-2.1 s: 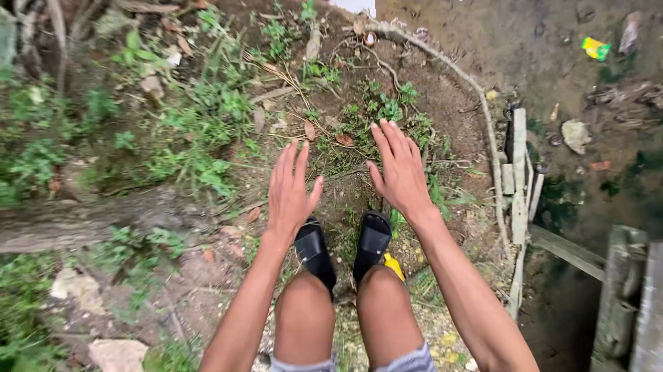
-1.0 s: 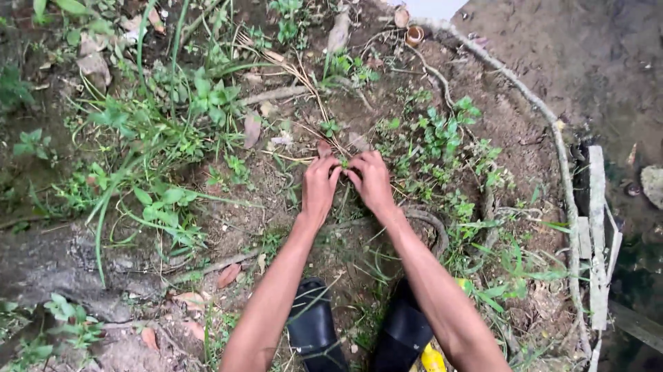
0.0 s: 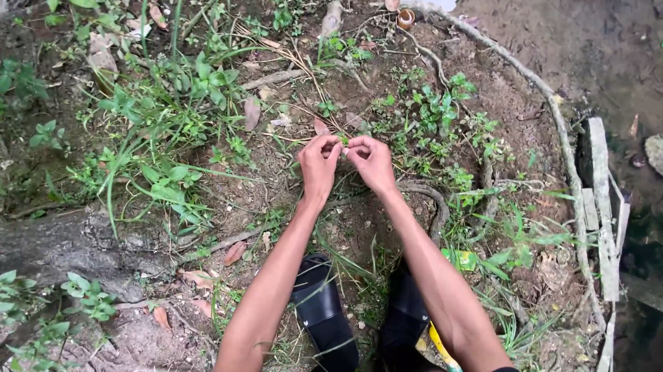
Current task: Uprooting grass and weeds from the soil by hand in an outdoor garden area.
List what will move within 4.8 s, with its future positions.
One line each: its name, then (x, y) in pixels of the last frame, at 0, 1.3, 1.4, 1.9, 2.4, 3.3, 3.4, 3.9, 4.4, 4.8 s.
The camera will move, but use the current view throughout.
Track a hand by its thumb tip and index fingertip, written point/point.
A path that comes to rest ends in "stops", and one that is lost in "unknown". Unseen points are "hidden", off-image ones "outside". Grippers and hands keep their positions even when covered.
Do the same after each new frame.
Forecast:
small green weed sprig: (344, 142) (392, 151) (395, 152) (406, 177) hidden hidden hidden hidden hidden hidden
small leafy weed tuft: hidden (397, 129) (397, 129) (397, 129) (397, 129) (360, 111) (360, 110) (361, 112) (390, 139) (389, 163)
left hand: (340, 145)/(338, 138) (388, 150)/(387, 144) (390, 153)/(389, 148) (401, 180)/(401, 172) (364, 147)/(362, 148) (351, 108)/(352, 97) (353, 107)/(353, 96) (355, 110)/(356, 99) (387, 141)/(388, 132) (390, 164)/(393, 156)
right hand: (345, 151)/(346, 146) (391, 162)/(395, 163) (396, 166)/(398, 167) (407, 189)/(411, 181) (409, 151)/(409, 148) (367, 106)/(372, 95) (366, 106)/(368, 94) (372, 104)/(373, 99) (399, 137)/(401, 133) (398, 168)/(399, 162)

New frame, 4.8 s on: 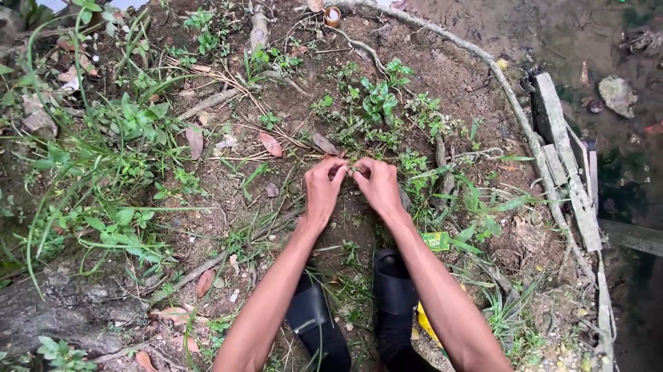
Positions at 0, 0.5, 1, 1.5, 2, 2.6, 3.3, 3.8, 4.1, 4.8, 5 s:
thin weed sprig: hidden hidden (344, 125) (342, 115) (344, 125) (342, 203) (335, 222) hidden hidden hidden hidden
left hand: (344, 169)/(346, 160) (348, 177)/(347, 172) (333, 137)/(326, 131) (334, 121)/(334, 112) (337, 128)/(337, 124) (336, 205)/(334, 201) (332, 218)/(325, 217) (321, 201)/(316, 203) (313, 175)/(310, 163) (321, 146)/(318, 143) (323, 158)/(322, 153)
right hand: (354, 172)/(354, 165) (351, 185)/(359, 174) (355, 136)/(357, 127) (346, 122)/(347, 114) (347, 129)/(351, 126) (345, 208)/(351, 206) (338, 228)/(345, 222) (346, 200)/(355, 201) (340, 172)/(341, 162) (327, 148)/(330, 144) (330, 157)/(333, 158)

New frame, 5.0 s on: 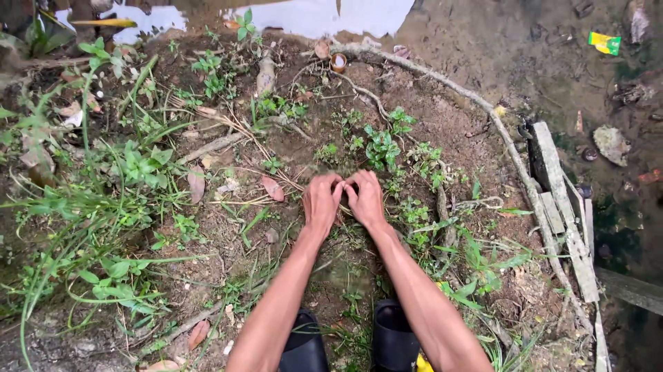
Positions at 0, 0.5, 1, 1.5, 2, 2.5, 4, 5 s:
left hand: (340, 186)/(339, 181) (356, 236)/(349, 235) (352, 250)/(346, 251) (327, 225)/(322, 223) (317, 193)/(307, 177) (312, 177)/(308, 175) (355, 256)/(352, 255) (320, 190)/(316, 184)
right hand: (347, 185)/(350, 185) (360, 236)/(361, 229) (358, 259)/(362, 251) (367, 231)/(369, 222) (330, 192)/(325, 172) (317, 178)/(318, 170) (364, 264)/(367, 260) (337, 189)/(336, 175)

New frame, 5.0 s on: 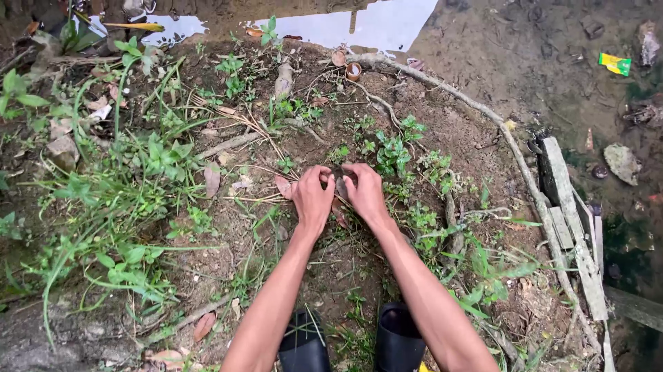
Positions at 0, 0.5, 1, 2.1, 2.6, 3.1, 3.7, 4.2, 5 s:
light green weed seedling: (339, 154) (344, 150) (341, 166) (359, 240) hidden hidden hidden hidden hidden
small-leaved green weed: hidden hidden hidden hidden (387, 203) (374, 179) (372, 160) (372, 175) (351, 241)
left hand: (331, 177)/(327, 172) (335, 151)/(332, 144) (336, 164)/(333, 162) (354, 250)/(350, 251) (347, 226)/(345, 221) (368, 185)/(366, 174) (366, 157)/(361, 152) (371, 183)/(367, 179) (344, 237)/(342, 238)
right hand: (347, 178)/(346, 164) (343, 150)/(342, 141) (345, 165)/(344, 158) (362, 256)/(369, 247) (385, 222)/(385, 219) (382, 185)/(381, 171) (373, 163)/(375, 160) (375, 183)/(377, 182) (354, 248)/(356, 242)

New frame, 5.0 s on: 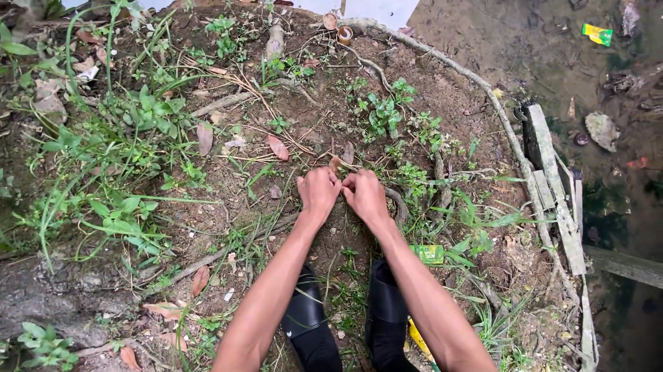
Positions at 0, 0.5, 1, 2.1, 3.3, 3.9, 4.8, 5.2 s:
small green weed shoot: (359, 105) (359, 105) (359, 105) (359, 105) (359, 105) (353, 121) (352, 130) (353, 164)
left hand: (335, 182)/(333, 183) (339, 145)/(336, 145) (346, 109)/(338, 101) (359, 112)/(357, 109) (338, 151)/(333, 148) (347, 108)/(343, 98) (352, 111)/(347, 113) (351, 161)/(348, 161)
right hand: (345, 191)/(347, 185) (373, 146)/(373, 144) (356, 108)/(361, 97) (365, 119)/(369, 118) (365, 146)/(363, 144) (358, 110)/(361, 100) (354, 117)/(356, 117) (357, 166)/(359, 162)

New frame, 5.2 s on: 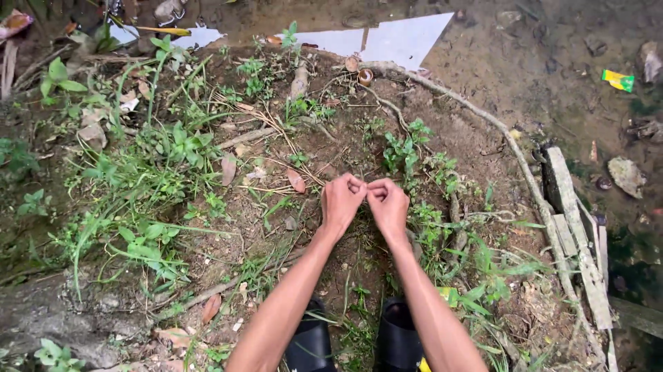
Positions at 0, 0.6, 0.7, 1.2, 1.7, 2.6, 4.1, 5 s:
broad-leaved dark green weed: (400, 153) (400, 153) (400, 153) (400, 153) (388, 145) (378, 158) hidden (321, 179)
left hand: (362, 186)/(360, 186) (345, 217)/(343, 218) (349, 208)/(345, 208) (374, 161)/(372, 160) (383, 134)/(381, 123) (370, 156)/(370, 143) (345, 179)/(346, 166) (385, 152)/(384, 144)
right hand: (368, 190)/(370, 186) (358, 227)/(359, 223) (365, 218)/(366, 212) (397, 154)/(396, 146) (397, 133)/(397, 125) (388, 154)/(387, 147) (385, 186)/(382, 183) (393, 154)/(395, 141)

